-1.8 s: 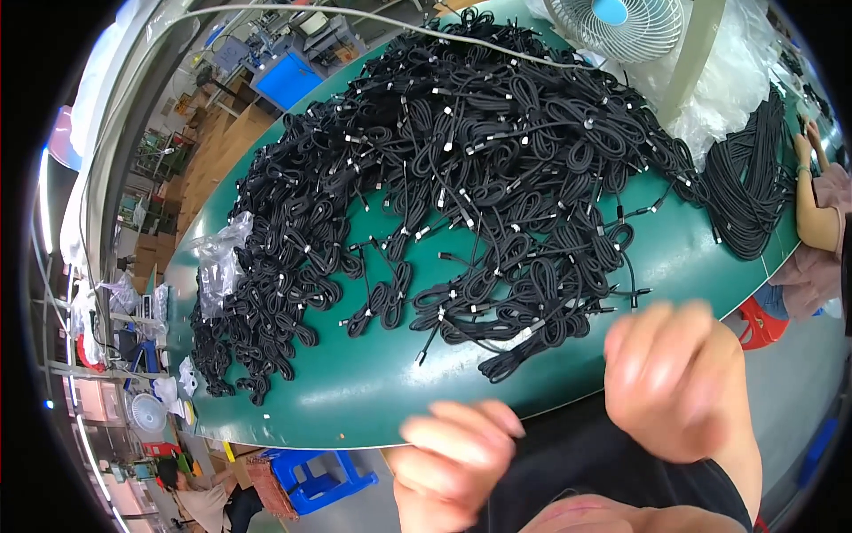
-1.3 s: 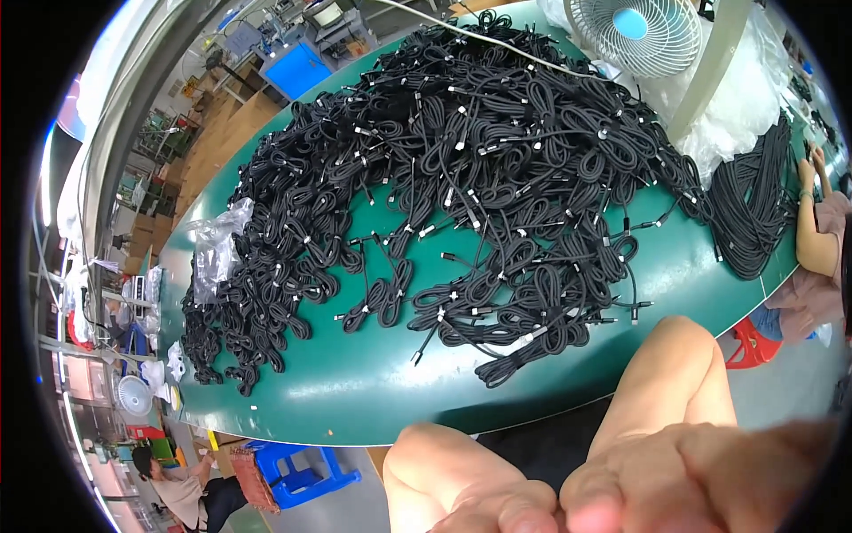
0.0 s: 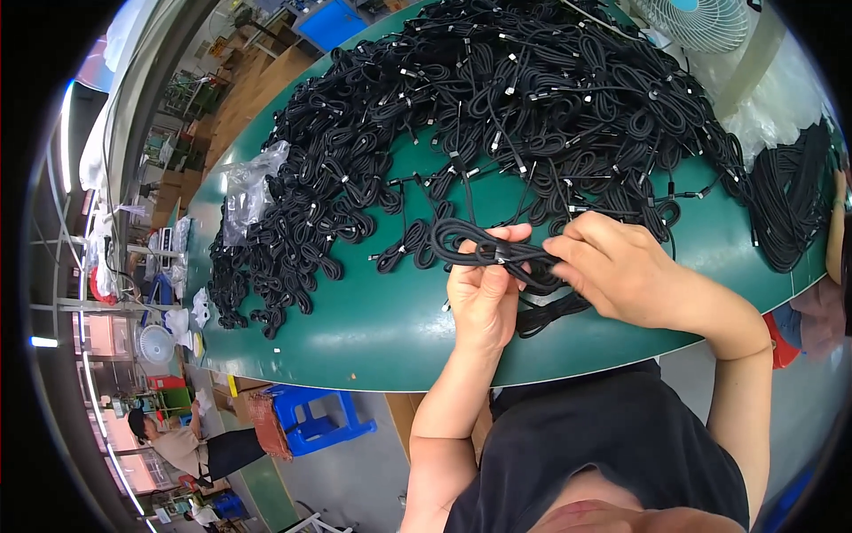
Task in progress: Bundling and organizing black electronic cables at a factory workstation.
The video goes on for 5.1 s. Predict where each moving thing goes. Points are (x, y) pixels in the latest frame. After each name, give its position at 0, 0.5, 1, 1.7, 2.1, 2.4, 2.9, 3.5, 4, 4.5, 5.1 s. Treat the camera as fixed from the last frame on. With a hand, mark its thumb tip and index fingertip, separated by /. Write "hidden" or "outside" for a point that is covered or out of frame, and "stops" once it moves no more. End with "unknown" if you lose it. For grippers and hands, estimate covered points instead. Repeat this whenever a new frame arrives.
coiled black cable: (497, 255) (521, 240) (512, 236) (520, 236) (499, 246) (516, 250) (518, 248) (524, 270) (340, 168) hidden hidden
left hand: (497, 271)/(497, 232) (532, 260)/(530, 226) (496, 240)/(525, 210) (485, 250)/(472, 219) (491, 260)/(498, 226) (522, 271)/(515, 235) (512, 269)/(508, 226) (464, 252)/(488, 260) (306, 255)/(351, 216) (478, 248)/(475, 221) (382, 200)/(420, 200)
right hand: (570, 280)/(568, 253) (573, 268)/(568, 252) (559, 283)/(560, 241) (564, 227)/(537, 222) (565, 286)/(551, 248) (561, 264)/(558, 248) (561, 243)/(558, 204) (561, 259)/(547, 253) (575, 240)/(574, 225) (548, 228)/(524, 210) (529, 151)/(531, 144)

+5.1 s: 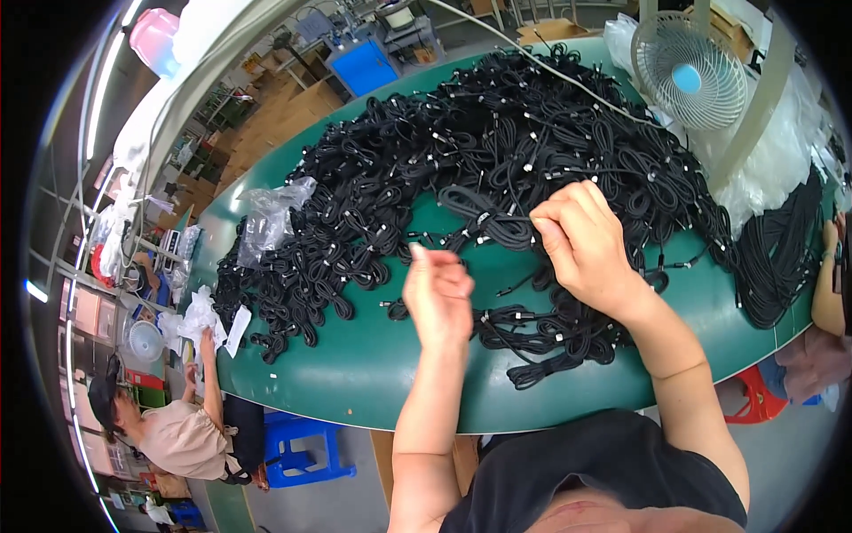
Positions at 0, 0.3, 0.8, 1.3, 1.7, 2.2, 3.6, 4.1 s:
coiled black cable: (487, 219) (469, 209) (500, 214) (494, 217) (505, 220) (546, 242) (525, 232) (523, 238)
left hand: (408, 252)/(440, 256) (474, 215)/(482, 194) (516, 240)/(513, 218) (499, 230)/(501, 211) (500, 231)/(525, 218) (479, 232)/(526, 235) (508, 230)/(523, 232) (505, 230)/(524, 242)
right hand: (542, 225)/(544, 219) (538, 244)/(541, 234) (539, 250)/(547, 245) (542, 256)/(547, 243) (534, 274)/(545, 234) (545, 234)/(555, 186) (576, 233)/(572, 220) (567, 226)/(556, 217)

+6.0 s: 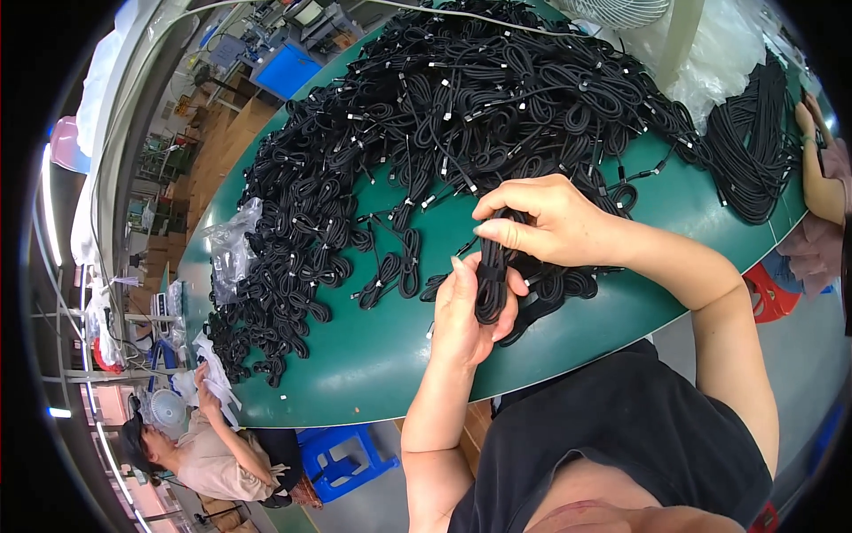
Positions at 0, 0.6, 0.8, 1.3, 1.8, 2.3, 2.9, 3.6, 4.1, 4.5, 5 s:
coiled black cable: (494, 266) (497, 270) (521, 260) (533, 313) (494, 320) hidden hidden hidden hidden hidden hidden
coiled black cable: (379, 280) (379, 280) (379, 280) (379, 280) (379, 280) (379, 280) (456, 318) (491, 294) (488, 287) (513, 313) (512, 288)
left hand: (451, 258)/(505, 259) (480, 277)/(484, 260) (501, 295)/(508, 290) (526, 329)/(528, 316) (498, 337)/(503, 334) (343, 301)/(333, 291) (428, 326)/(389, 294) (496, 305)/(496, 273) (471, 287)/(482, 252) (478, 287)/(510, 275) (495, 292)/(487, 272)
right hand: (490, 241)/(481, 216) (506, 255)/(511, 236) (521, 218)/(525, 215) (536, 284)/(539, 279) (476, 287)/(481, 283) (480, 261)/(461, 226) (469, 328)/(440, 289) (523, 299)/(514, 287) (517, 312)/(509, 276) (498, 286)/(507, 259) (483, 230)/(529, 244)

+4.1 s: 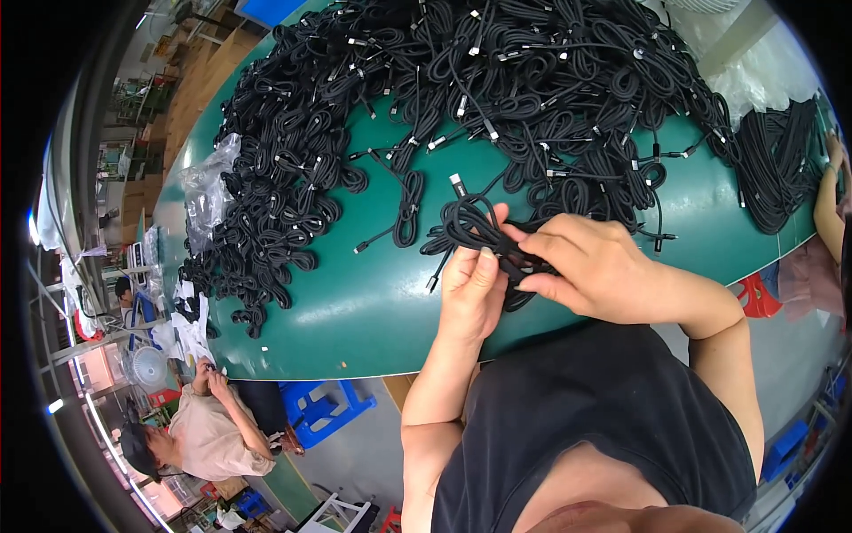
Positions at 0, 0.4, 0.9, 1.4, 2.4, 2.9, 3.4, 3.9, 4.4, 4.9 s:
coiled black cable: (495, 244) (519, 274) (520, 247) (510, 247) (526, 264) (530, 252) (539, 268) (540, 260) (531, 239) (517, 235)
left hand: (490, 254)/(502, 212) (497, 254)/(529, 240) (511, 258)/(501, 231) (502, 260)/(520, 243) (507, 261)/(533, 269) (526, 276)/(541, 265) (518, 272)/(566, 279) (521, 266)/(570, 280) (538, 269)/(548, 275) (492, 260)/(485, 231)
right hand: (537, 285)/(535, 247) (520, 255)/(532, 225) (509, 189)/(554, 210) (527, 222)/(527, 203) (535, 255)/(536, 230) (548, 243)/(532, 221) (525, 209)/(497, 200) (498, 160)/(476, 179) (515, 146)/(479, 165) (540, 253)/(529, 219)

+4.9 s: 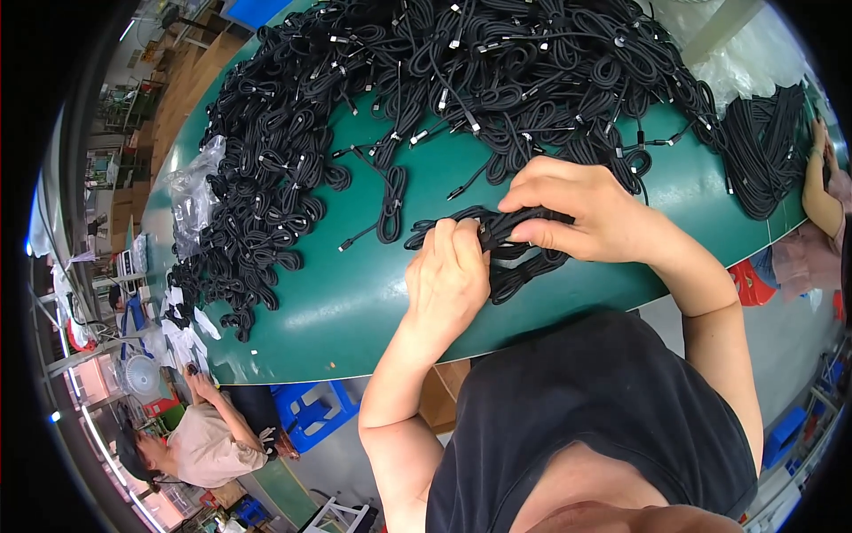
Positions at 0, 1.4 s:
coiled black cable: (503, 227) (482, 203)
left hand: (477, 251)/(470, 221) (492, 220)/(482, 200)
right hand: (525, 240)/(513, 206) (515, 209)/(503, 192)

